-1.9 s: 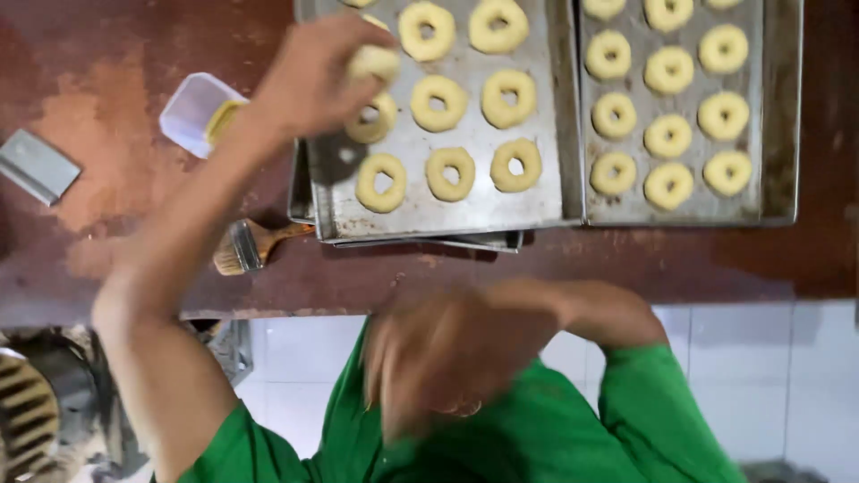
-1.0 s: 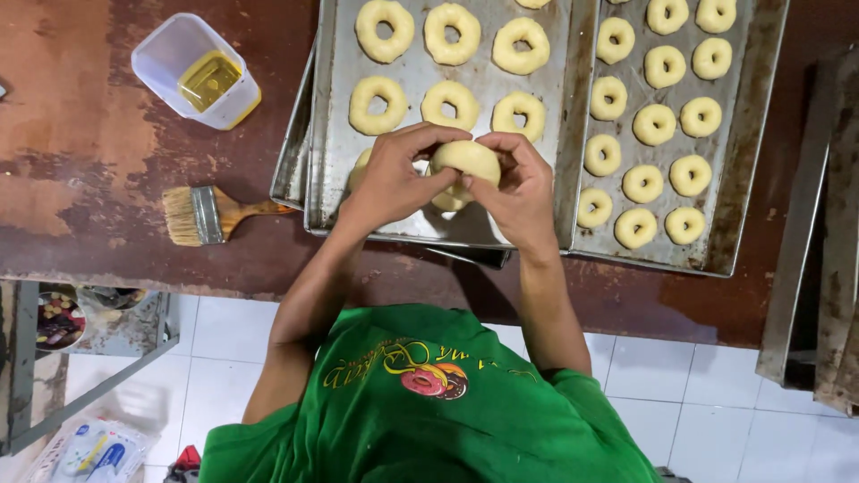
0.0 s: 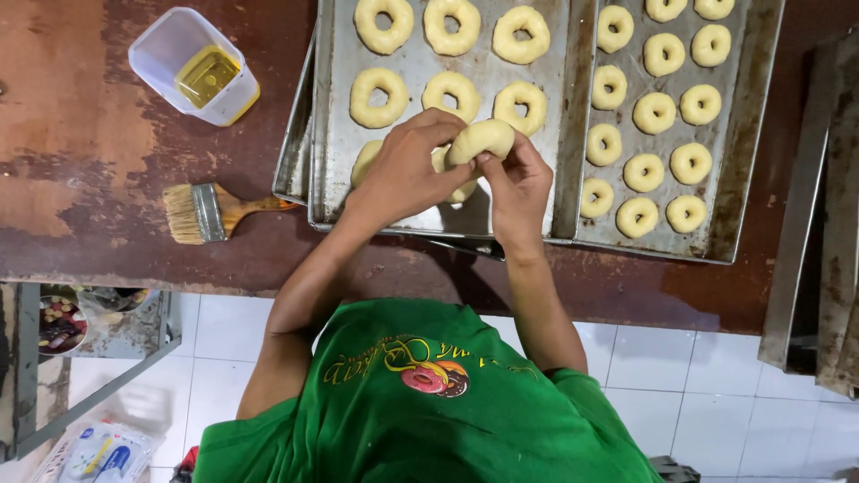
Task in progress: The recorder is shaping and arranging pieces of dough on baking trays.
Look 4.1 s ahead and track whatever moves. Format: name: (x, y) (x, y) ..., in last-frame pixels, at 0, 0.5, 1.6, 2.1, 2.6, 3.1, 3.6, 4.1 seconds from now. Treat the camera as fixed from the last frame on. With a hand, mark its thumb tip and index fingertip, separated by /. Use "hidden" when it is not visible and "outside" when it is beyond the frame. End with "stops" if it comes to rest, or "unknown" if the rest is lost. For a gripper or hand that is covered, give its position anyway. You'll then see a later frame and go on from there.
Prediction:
pale dough ring: (481, 141) (464, 163) (471, 151) (471, 165) (475, 145) (468, 146) (462, 141) (465, 153)
left hand: (468, 165)/(466, 133) (456, 175)/(459, 152) (460, 175)/(462, 135) (460, 178)/(466, 140) (465, 170)/(475, 106) (460, 164)/(469, 128) stops
right hand: (485, 151)/(492, 125) (472, 171)/(469, 156) (475, 164)/(483, 136) (468, 186)/(473, 151) (485, 154)/(493, 125) (479, 159)/(482, 135) (475, 158)/(476, 133) (471, 176)/(481, 142)

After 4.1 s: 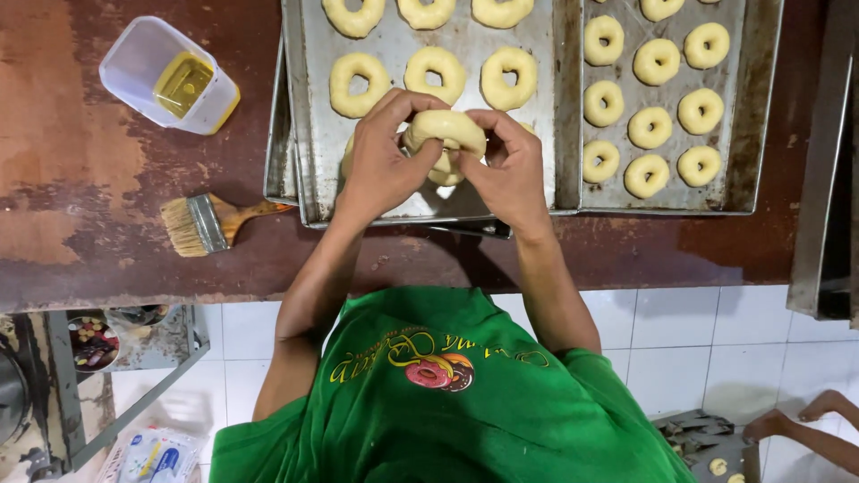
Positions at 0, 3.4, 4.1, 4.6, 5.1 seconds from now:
left hand: (437, 143)/(442, 109) (288, 90)/(263, 50) (421, 116)/(410, 44) (398, 119)/(408, 89) (399, 119)/(405, 60)
right hand: (456, 154)/(461, 117) outside (428, 103)/(426, 68) (424, 112)/(417, 100) (419, 125)/(409, 92)

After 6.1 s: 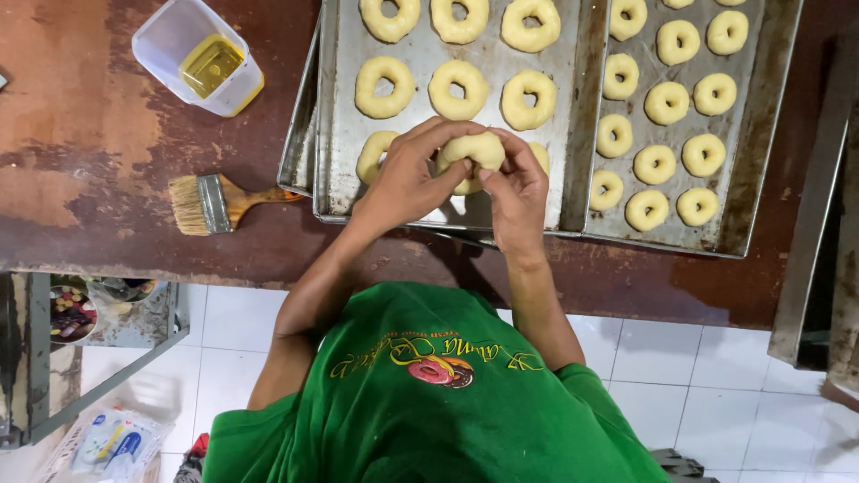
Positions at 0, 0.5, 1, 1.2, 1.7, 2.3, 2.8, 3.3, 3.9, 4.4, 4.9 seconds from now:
pale dough ring: (472, 152) (463, 164) (456, 141) (471, 148) (465, 160) (466, 172) (467, 172) (475, 158) (473, 165) (470, 160) (475, 173)
left hand: (463, 164)/(475, 121) (454, 184)/(476, 140) (452, 156)/(454, 100) (462, 177)/(469, 115) (449, 171)/(463, 139) (463, 187)/(467, 158) (462, 190)/(462, 173) (464, 178)/(459, 154) (467, 184)/(472, 137) (452, 174)/(470, 125) (462, 189)/(466, 162)
right hand: (480, 172)/(493, 131) (467, 178)/(460, 166) (473, 158)/(469, 132) (483, 158)/(492, 122) (474, 170)/(470, 157) (477, 192)/(496, 114) (479, 183)/(477, 142) (480, 170)/(488, 140) (478, 172)/(483, 148) (473, 173)/(476, 144) (475, 181)/(476, 159)

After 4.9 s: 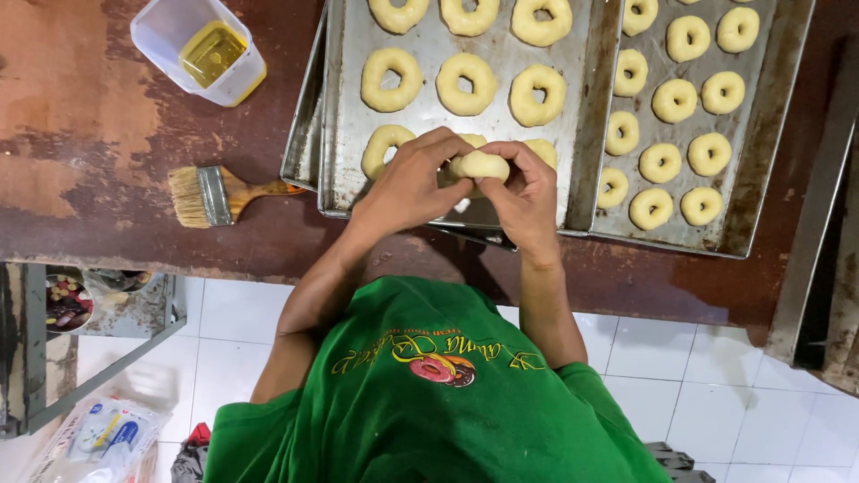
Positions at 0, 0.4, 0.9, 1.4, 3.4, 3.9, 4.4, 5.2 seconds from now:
pale dough ring: (481, 166) (479, 162) (474, 142) (461, 164) hidden hidden hidden hidden
pale dough ring: hidden hidden hidden hidden hidden hidden outside (459, 155)
left hand: (467, 183)/(472, 155) (477, 182)/(482, 124) (476, 164)/(481, 107) (458, 175)/(456, 152) (330, 82)/outside (330, 86)/outside (332, 89)/(280, 4) (458, 189)/(453, 122)
right hand: (480, 174)/(482, 152) (482, 177)/(492, 130) (484, 164)/(483, 134) (467, 176)/(469, 146) unknown

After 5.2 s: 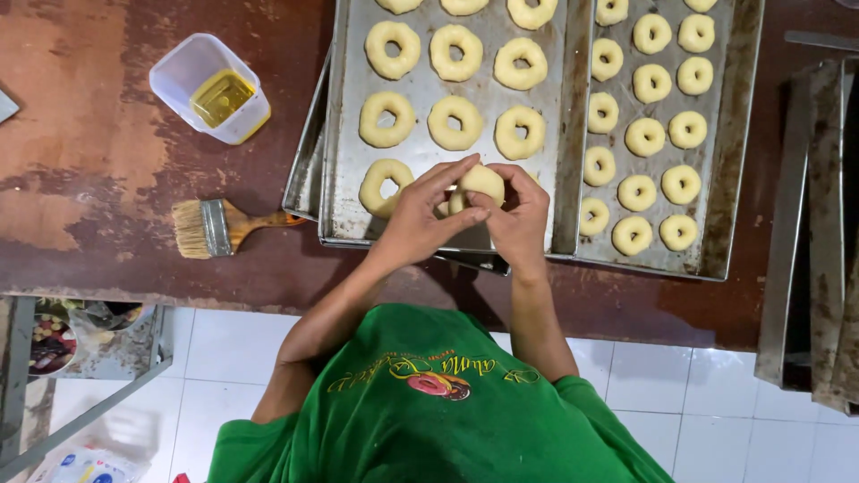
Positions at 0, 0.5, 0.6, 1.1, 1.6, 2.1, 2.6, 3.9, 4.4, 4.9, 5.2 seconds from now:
pale dough ring: (481, 185) (466, 197) (468, 198) (465, 197) (454, 186) (461, 179) (458, 191) (459, 190) (452, 172) (455, 184) (456, 190)
left hand: (481, 216)/(476, 155) (459, 217)/(465, 168) (454, 216)/(465, 155) (453, 205)/(456, 185) (456, 197)/(468, 166) (458, 198)/(465, 146) (449, 203)/(461, 176) (459, 197)/(464, 172) (454, 184)/(464, 138) (452, 187)/(455, 163) (452, 198)/(454, 166)
right hand: (475, 192)/(483, 172) (468, 216)/(474, 175) (470, 211)/(476, 167) (466, 210)/(470, 162) (457, 203)/(470, 143) (476, 185)/(486, 162) (465, 196)/(462, 191) (472, 199)/(475, 167) (455, 197)/(459, 167) (459, 199)/(462, 173) (466, 200)/(464, 180)

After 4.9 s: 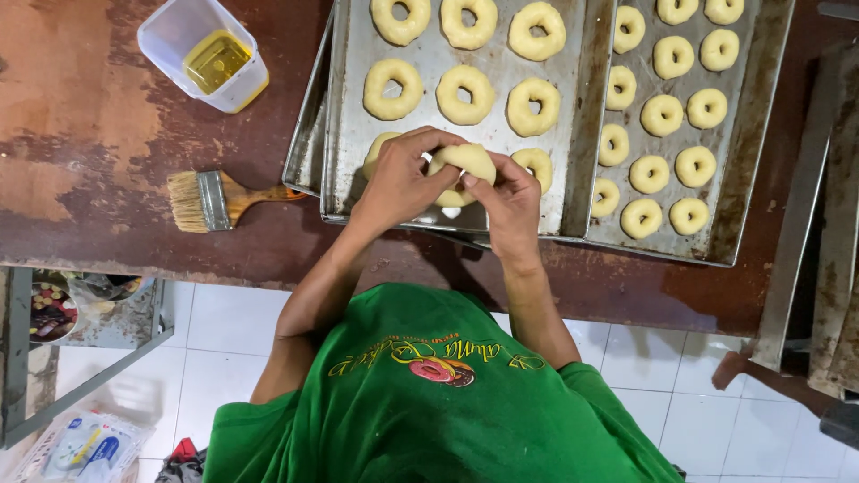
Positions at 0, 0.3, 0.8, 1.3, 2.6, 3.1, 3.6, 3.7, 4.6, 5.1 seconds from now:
pale dough ring: (463, 162) (463, 168) (452, 170) (440, 148) hidden hidden hidden hidden hidden hidden
pale dough ring: hidden hidden hidden hidden hidden hidden outside outside (455, 165) (453, 159)
left hand: (459, 166)/(464, 140) (459, 177)/(462, 143) (455, 182)/(452, 152) (432, 162)/(435, 134) (353, 59)/outside (348, 61)/outside (352, 81)/(314, 4) (365, 89)/(325, 12) (462, 179)/(474, 135) (446, 171)/(468, 128)
right hand: (466, 179)/(470, 150) (473, 179)/(471, 158) (459, 183)/(464, 153) (451, 167)/(446, 140) unknown

